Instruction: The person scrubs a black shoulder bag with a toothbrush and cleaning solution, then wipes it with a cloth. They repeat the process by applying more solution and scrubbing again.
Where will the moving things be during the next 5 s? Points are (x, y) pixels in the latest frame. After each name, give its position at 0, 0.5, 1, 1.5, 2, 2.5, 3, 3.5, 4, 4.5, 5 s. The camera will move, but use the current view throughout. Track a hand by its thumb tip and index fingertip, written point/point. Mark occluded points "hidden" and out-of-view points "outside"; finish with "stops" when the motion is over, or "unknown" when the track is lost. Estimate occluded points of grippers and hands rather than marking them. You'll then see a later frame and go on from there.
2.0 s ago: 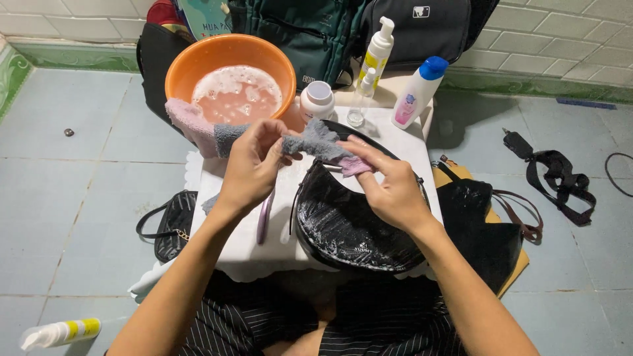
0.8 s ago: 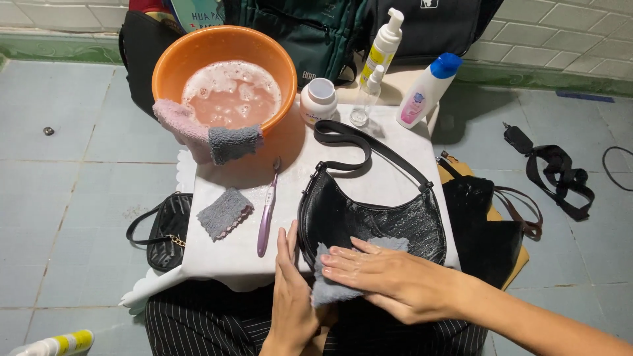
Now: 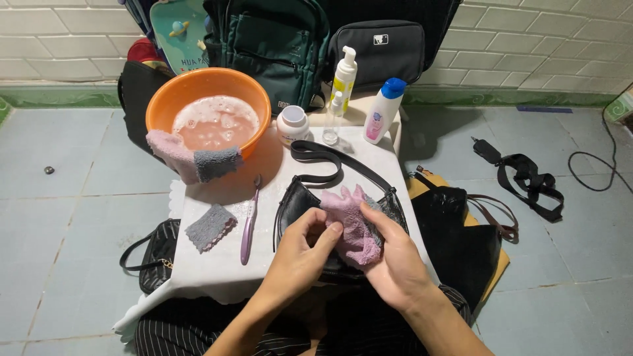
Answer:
pink and grey cloth: (352, 225) (346, 210) (375, 223) (407, 199) (389, 203) (395, 228) (345, 273) (340, 258) (364, 248) (390, 199) (369, 227)
left hand: (338, 230)/(336, 233) (340, 202)/(323, 176) (355, 195)/(364, 161) (392, 172)/(401, 167) (390, 169)/(376, 193) (369, 187)/(371, 193) (371, 189)/(372, 197) (347, 161)/(343, 173) (341, 239)/(348, 241) (360, 179)/(354, 196) (318, 280)/(286, 198)
right hand: (367, 209)/(344, 202) (360, 205)/(362, 184) (418, 208)/(409, 174) (419, 192)/(410, 177) (399, 214)/(385, 201) (410, 247)/(400, 234) (344, 288)/(342, 269) (371, 254)/(341, 242) (387, 243)/(381, 243) (401, 225)/(382, 212) (366, 250)/(373, 213)

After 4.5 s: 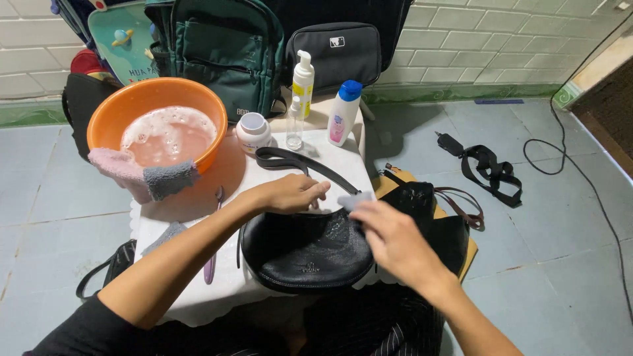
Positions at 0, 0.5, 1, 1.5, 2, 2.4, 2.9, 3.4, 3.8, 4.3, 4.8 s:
pink and grey cloth: (354, 203) (338, 231) (285, 239) (270, 280) (351, 253) (280, 272) (260, 266) (289, 326) (242, 211) (326, 286) (295, 299)
left hand: (325, 183)/(321, 201) (289, 291)/(249, 210) (282, 292)/(254, 218) (279, 294)/(237, 216) (287, 302)/(240, 246) (276, 306)/(236, 250) (239, 311)/(214, 262) (260, 319)/(273, 324) (265, 295)/(241, 260) (262, 302)/(244, 268) (285, 315)/(287, 305)
right hand: (367, 228)/(348, 217) (335, 255)/(341, 216) (267, 259)/(291, 230) (294, 308)/(267, 271) (363, 278)/(351, 239) (278, 309)/(283, 261) (288, 264)/(254, 236) (307, 328)/(303, 314) (263, 222)/(244, 204) (355, 295)/(326, 293) (323, 303)/(302, 288)

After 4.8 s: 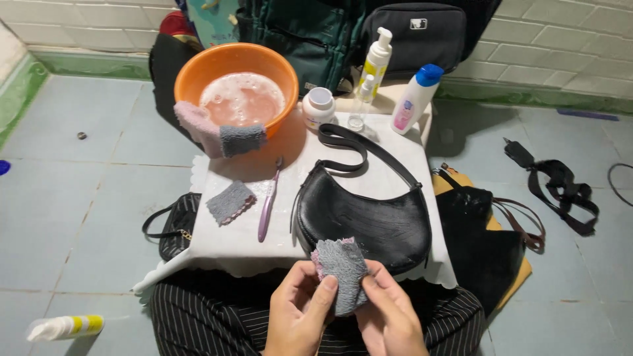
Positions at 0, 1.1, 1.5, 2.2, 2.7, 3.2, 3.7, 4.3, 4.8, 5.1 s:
pink and grey cloth: (341, 272) (245, 95) (250, 113) (218, 76) (244, 109) (229, 86) (241, 88) (244, 92) (250, 102) (254, 107)
left hand: (332, 285)/(334, 276) (240, 95)/(244, 82) (242, 99)/(238, 96) (221, 53)/(217, 67) (230, 106)/(237, 91) (213, 66)/(215, 65) (233, 68)/(235, 73) (230, 72)/(232, 75) (247, 96)/(242, 91) (247, 94)/(243, 99)
right hand: (369, 282)/(348, 264) (240, 81)/(258, 91) (238, 93)/(246, 96) (218, 66)/(219, 53) (252, 104)/(253, 104) (239, 60)/(253, 66) (250, 65)/(253, 73) (248, 64)/(257, 70) (257, 88)/(257, 88) (258, 94)/(257, 93)

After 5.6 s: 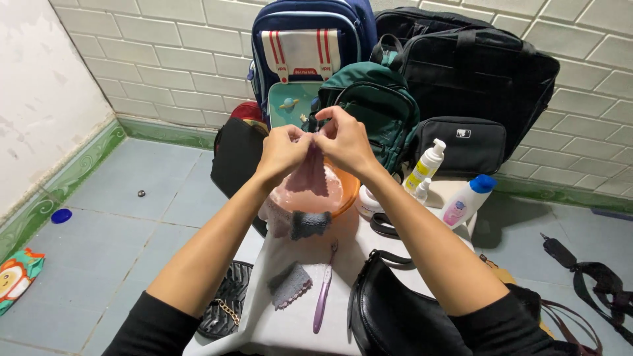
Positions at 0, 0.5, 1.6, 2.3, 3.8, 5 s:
pink and grey cloth: (310, 170) (297, 165) (312, 174) (317, 161) (312, 167) (311, 163)
left hand: (310, 136)/(311, 141) (302, 147)/(308, 138) (312, 158)/(305, 142) (313, 163)/(309, 150) (310, 169)/(307, 177) (311, 156)/(308, 174)
right hand: (319, 140)/(317, 120) (330, 148)/(327, 123) (311, 173)/(310, 157) (327, 160)/(325, 153) (314, 171)/(318, 176) (314, 163)/(318, 167)

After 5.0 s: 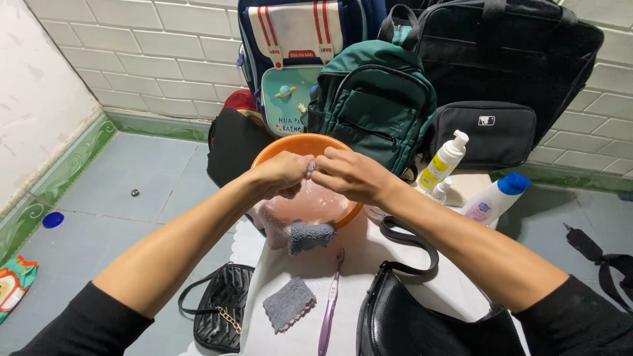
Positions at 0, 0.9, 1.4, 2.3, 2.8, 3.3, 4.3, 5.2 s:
pink and grey cloth: (311, 168) (323, 181) (352, 272) (352, 298) (347, 261) (352, 220) (344, 233) (344, 233)
white plastic jar: (376, 212) (376, 212) (376, 212) (376, 212) (376, 212) (376, 212) (408, 233) outside
purple and white toothbrush: (330, 303) (330, 303) (330, 303) (330, 303) (330, 303) (330, 303) (330, 303) (373, 350)
left hand: (310, 157)/(308, 178) (326, 164)/(318, 183) (338, 271)/(337, 256) (332, 255)/(333, 247) (367, 285)/(348, 240) (342, 214)/(349, 210) (360, 253)/(354, 227) outside/(252, 351)
right hand: (314, 172)/(319, 175) (339, 193)/(327, 160) (362, 273)/(366, 264) (379, 344)/(378, 337) (360, 258)/(364, 233) (376, 225)/(377, 210) (396, 270)/(441, 185) outside/(410, 353)

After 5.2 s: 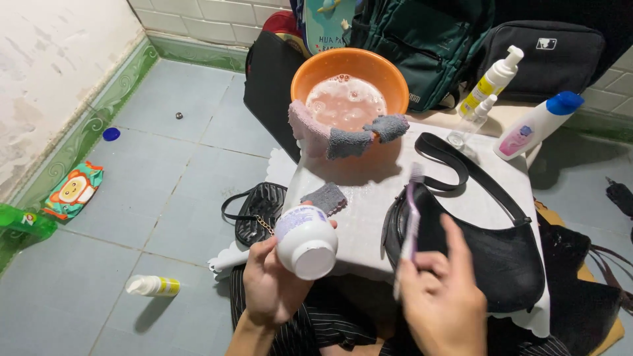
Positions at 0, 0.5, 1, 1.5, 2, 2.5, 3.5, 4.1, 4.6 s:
white plastic jar: (306, 240) (364, 225) (356, 241) (352, 250) (350, 253) (357, 243) (347, 228) (343, 234) (369, 243)
purple and white toothbrush: (408, 229) (461, 317) (429, 299) (430, 294) (429, 293) (427, 304) (487, 264) (606, 332) (467, 324)
left hand: (275, 238)/(307, 206) (345, 218)/(369, 198) (340, 236)/(371, 209) (339, 234)/(373, 221) (340, 238)/(368, 226) (353, 244)/(369, 213) (328, 224)/(352, 205) (326, 220)/(357, 205) (351, 232)/(376, 213)
right hand: (406, 269)/(447, 221) outside/(475, 327) (428, 304)/(434, 280) (430, 303)/(425, 283) (438, 316)/(431, 292) (426, 316)/(413, 294) (500, 289)/(490, 263) outside/(611, 334) (486, 355)/(478, 325)

